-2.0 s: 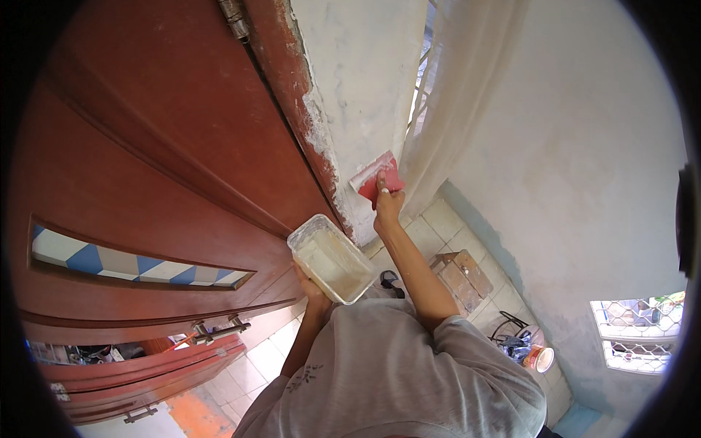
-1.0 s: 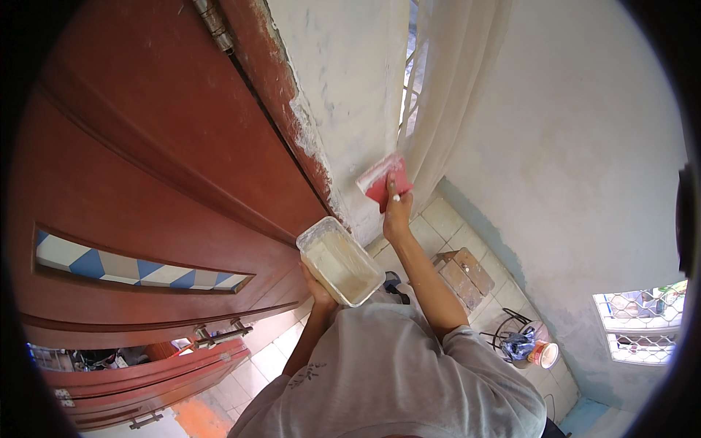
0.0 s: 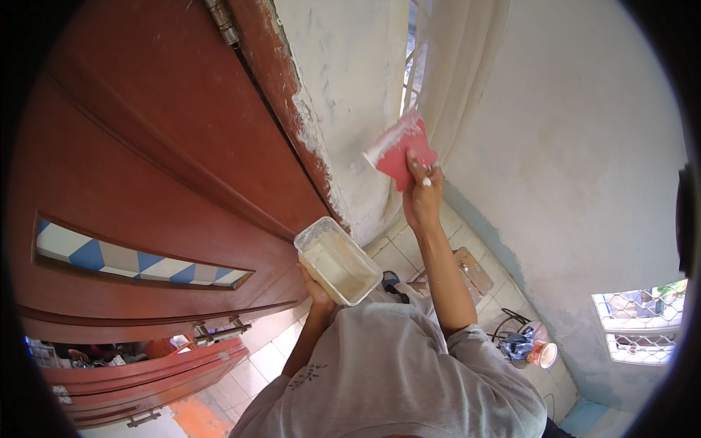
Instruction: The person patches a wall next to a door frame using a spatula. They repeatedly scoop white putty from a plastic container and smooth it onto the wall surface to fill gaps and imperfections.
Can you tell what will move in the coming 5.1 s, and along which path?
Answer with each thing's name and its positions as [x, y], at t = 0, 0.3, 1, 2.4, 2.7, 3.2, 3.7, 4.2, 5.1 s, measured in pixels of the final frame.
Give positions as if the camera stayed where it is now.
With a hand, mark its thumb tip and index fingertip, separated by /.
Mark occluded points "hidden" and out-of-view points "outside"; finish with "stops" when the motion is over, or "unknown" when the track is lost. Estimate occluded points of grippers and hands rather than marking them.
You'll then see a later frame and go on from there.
red plastic spatula: [399, 149] [360, 142] [364, 137] [380, 200] [389, 122] [373, 194] [365, 117] [390, 199] [386, 207]
right hand: [412, 152]/[413, 151] [362, 143]/[372, 141] [372, 148]/[376, 145] [384, 197]/[387, 197] [400, 128]/[397, 129] [382, 193]/[384, 193] [380, 125]/[379, 123] [392, 194]/[394, 194] [388, 206]/[389, 207]

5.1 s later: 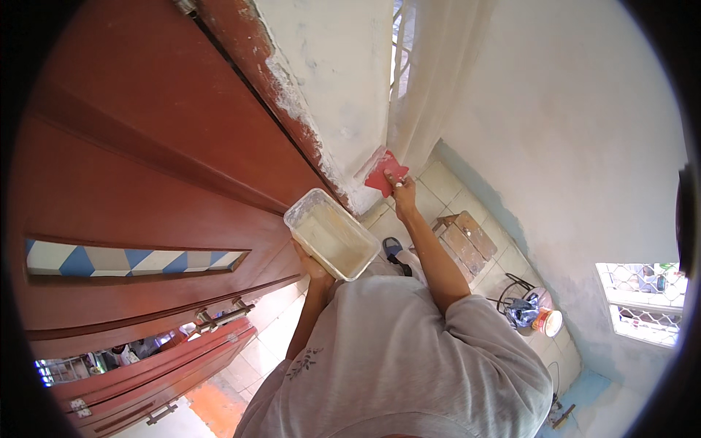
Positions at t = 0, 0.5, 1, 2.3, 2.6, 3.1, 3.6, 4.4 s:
red plastic spatula: [382, 172] [408, 189] [388, 199] [351, 231] [346, 237] [388, 222] [404, 191] [364, 150]
clear plastic putty container: [332, 234] [343, 228] [332, 243] [347, 240] [347, 241] [338, 233] [328, 237] [323, 239]
left hand: [290, 242]/[310, 223] [301, 227]/[325, 208] [300, 231]/[325, 210] [309, 234]/[339, 212] [303, 233]/[339, 211] [301, 233]/[330, 213] [294, 245]/[314, 226] [285, 253]/[300, 230]
right hand: [384, 171]/[386, 173] [424, 209]/[415, 200] [399, 234]/[396, 200] [372, 246]/[364, 215] [368, 252]/[361, 221] [405, 222]/[406, 206] [416, 195]/[417, 190] [373, 146]/[371, 146]

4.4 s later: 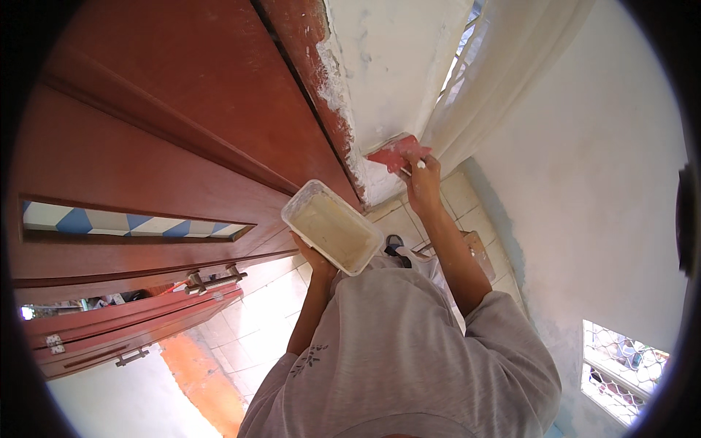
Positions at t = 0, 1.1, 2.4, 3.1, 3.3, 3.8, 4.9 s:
red plastic spatula: [396, 152] [403, 147] [405, 134] [400, 142] [411, 150] [397, 161] [393, 167]
right hand: [406, 151]/[404, 150] [410, 147]/[413, 145] [429, 139]/[424, 137] [420, 139]/[414, 140] [428, 152]/[423, 152] [406, 161]/[404, 158] [402, 168]/[403, 166]

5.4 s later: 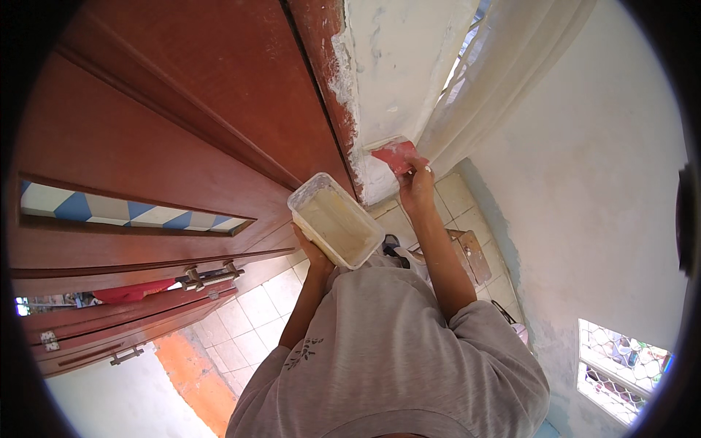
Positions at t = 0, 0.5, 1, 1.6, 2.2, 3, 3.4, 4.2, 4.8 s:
red plastic spatula: [394, 153] [397, 153] [401, 144] [397, 137] [386, 173] [388, 163] [385, 168] [393, 153] [406, 159]
right hand: [409, 157]/[409, 153] [407, 152]/[404, 150] [417, 148]/[412, 148] [413, 134]/[406, 135] [398, 176]/[396, 175] [400, 172]/[399, 169] [398, 172]/[397, 170] [403, 153]/[398, 152] [419, 158]/[415, 157]

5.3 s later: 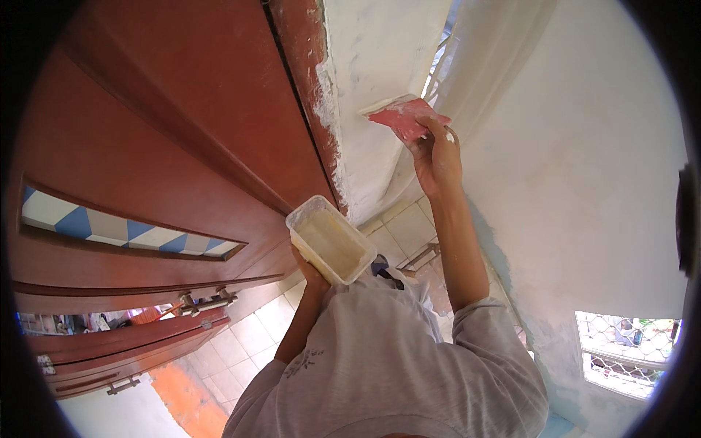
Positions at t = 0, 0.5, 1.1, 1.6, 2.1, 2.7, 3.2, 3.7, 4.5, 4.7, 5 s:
red plastic spatula: [403, 115] [390, 166] [424, 92] [405, 90] [420, 141] [424, 59] [388, 154] [423, 33] [375, 118] [353, 172] [414, 144]
clear plastic putty container: [331, 240] [333, 241] [329, 250] [323, 260] [312, 263] [313, 262] [310, 265] [314, 267] [308, 261] [312, 258] [319, 257]
left hand: [291, 245]/[313, 225] [289, 248]/[311, 227] [286, 252]/[310, 232] [284, 260]/[308, 241] [274, 266]/[296, 247] [273, 266]/[296, 246] [271, 269]/[292, 249] [275, 272]/[294, 252] [269, 266]/[288, 244] [276, 260]/[295, 241] [284, 260]/[303, 241]
right hand: [424, 119]/[417, 117] [403, 163]/[399, 163] [445, 102]/[438, 99] [424, 73]/[411, 76] [431, 144]/[430, 145] [443, 67]/[436, 65] [397, 149]/[394, 150] [453, 43]/[440, 42] [375, 150]/[375, 123] [364, 192]/[361, 168] [408, 162]/[415, 134]

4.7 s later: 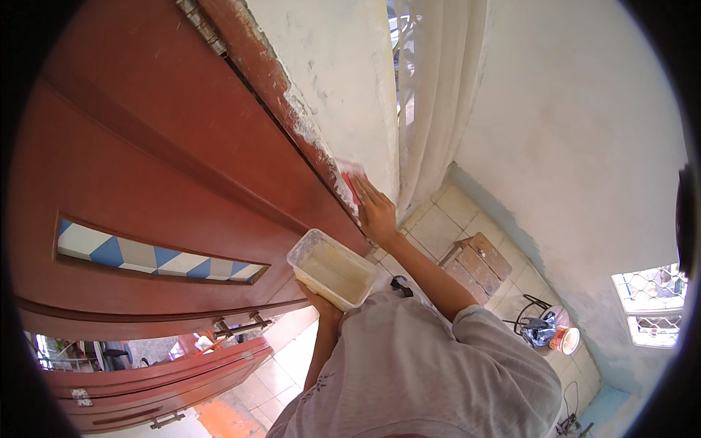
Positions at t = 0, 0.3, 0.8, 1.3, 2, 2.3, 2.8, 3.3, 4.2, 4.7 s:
red plastic spatula: [352, 181] [397, 141] [355, 158] [394, 218] [393, 213] [378, 197] [392, 205] [381, 203] [375, 241] [367, 253]
clear plastic putty container: [333, 270] [340, 269] [339, 264] [323, 274] [324, 274] [326, 278] [329, 275] [326, 281] [367, 254] [369, 260]
left hand: [299, 277]/[315, 257] [307, 276]/[323, 256] [308, 270]/[324, 251] [298, 273]/[315, 261] [304, 276]/[315, 265] [306, 274]/[318, 264] [307, 273]/[323, 262] [303, 275]/[319, 263] [356, 251]/[369, 240] [340, 249]/[369, 238]
right hand: [366, 198]/[357, 176] [397, 160]/[395, 132] [370, 185]/[356, 156] [396, 216]/[395, 215] [395, 215]/[393, 212] [377, 202]/[379, 201] [391, 211]/[395, 206] [387, 212]/[388, 214] [391, 256]/[391, 233] [387, 259]/[380, 235]

